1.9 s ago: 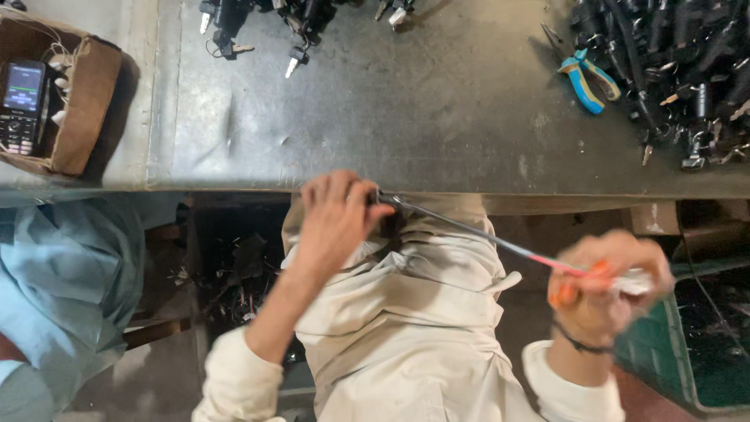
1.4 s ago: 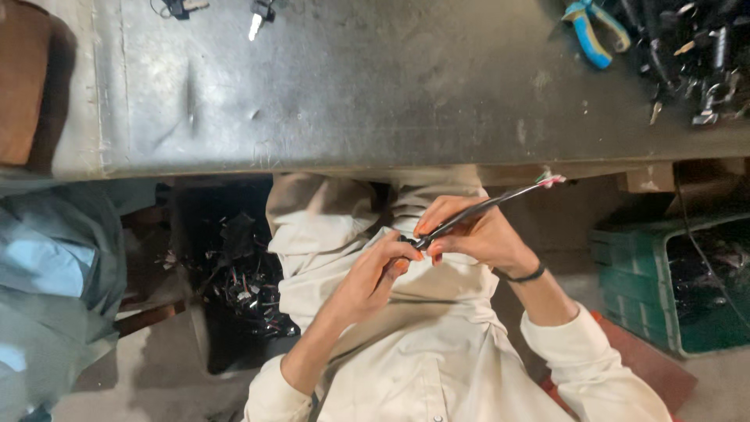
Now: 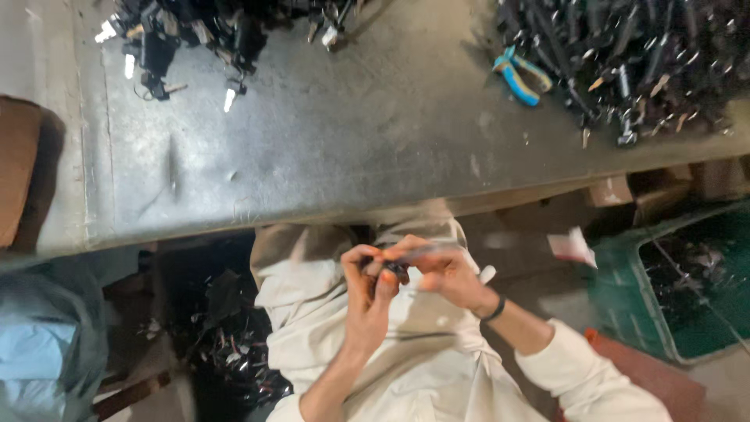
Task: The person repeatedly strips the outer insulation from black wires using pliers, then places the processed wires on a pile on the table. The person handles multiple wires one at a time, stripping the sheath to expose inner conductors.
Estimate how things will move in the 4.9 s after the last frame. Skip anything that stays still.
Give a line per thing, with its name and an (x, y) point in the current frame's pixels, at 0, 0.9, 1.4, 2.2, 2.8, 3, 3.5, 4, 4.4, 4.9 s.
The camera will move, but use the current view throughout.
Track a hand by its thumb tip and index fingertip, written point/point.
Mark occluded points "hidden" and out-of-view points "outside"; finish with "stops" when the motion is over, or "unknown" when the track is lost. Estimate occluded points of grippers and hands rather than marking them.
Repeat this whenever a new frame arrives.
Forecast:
black key switch with wire: (431, 253) (438, 211) (393, 203) (390, 208) (401, 220) (426, 254) (399, 206) hidden hidden hidden
blue and yellow pliers: (511, 66) (510, 71) (407, 286) (395, 274) (402, 278) (419, 278) (412, 273) (496, 86) stops
left hand: (391, 276)/(384, 257) (392, 278)/(373, 249) (364, 262)/(354, 243) (367, 275)/(348, 257) (375, 282)/(361, 263) (389, 310)/(378, 287) (379, 272)/(359, 256) (452, 101)/(482, 57) (312, 212)/(351, 165) (297, 206)/(334, 162)
right hand: (410, 274)/(397, 262) (483, 93)/(505, 81) (417, 313)/(407, 290) (396, 285)/(392, 263) (399, 287)/(397, 266) (414, 276)/(408, 259) (411, 282)/(409, 263) (468, 137)/(495, 104) (473, 132)/(492, 105) (476, 135)/(493, 110)

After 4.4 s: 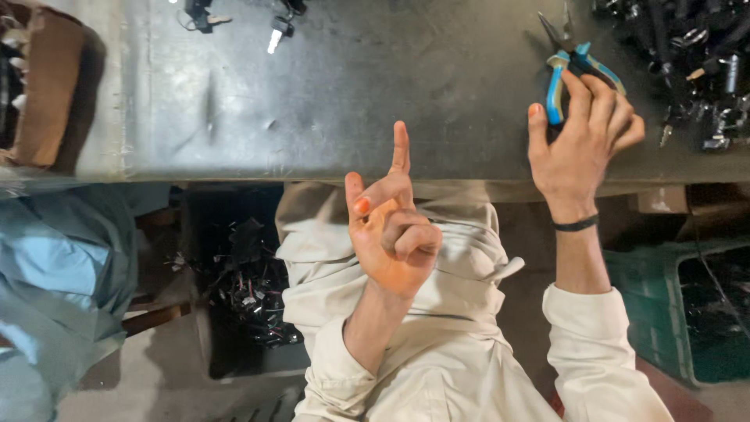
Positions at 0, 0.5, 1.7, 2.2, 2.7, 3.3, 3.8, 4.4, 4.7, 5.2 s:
black key switch with wire: hidden hidden (376, 80) (365, 171) (357, 179) (364, 192) (396, 191) (490, 223) (484, 231) (475, 233)
left hand: (349, 174)/(398, 129) (334, 166)/(381, 124) (392, 112)/(391, 97) (382, 200)/(400, 197) (358, 181)/(370, 187) (357, 192)/(355, 159) (335, 175)/(366, 140) (438, 248)/(415, 221) (418, 254)/(426, 241) (424, 257)/(431, 253)
right hand: (536, 110)/(565, 82) (539, 114)/(564, 88) (520, 164)/(518, 165) (422, 243)/(423, 224) (388, 300)/(403, 302) (409, 304)/(416, 303) (472, 266)/(487, 278) (468, 251)/(486, 197) (450, 245)/(446, 231) (441, 239)/(438, 232)

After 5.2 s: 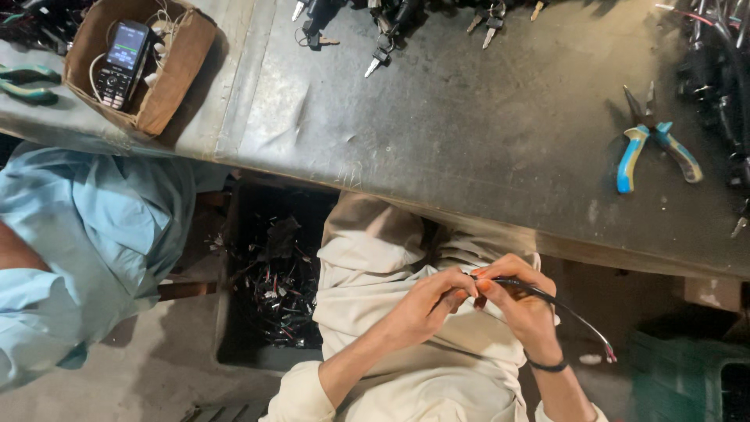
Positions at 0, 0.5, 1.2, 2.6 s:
blue and yellow pliers: (650, 138) (650, 138) (650, 138) (469, 287)
black key switch with wire: (521, 285) (520, 342) (543, 295) (485, 241)
left hand: (463, 297)/(472, 295) (467, 323)/(462, 297) (469, 301)/(475, 268) (435, 297)/(433, 275)
right hand: (485, 283)/(483, 276) (493, 328)/(484, 313) (484, 298)/(478, 285) (470, 282)/(474, 271)

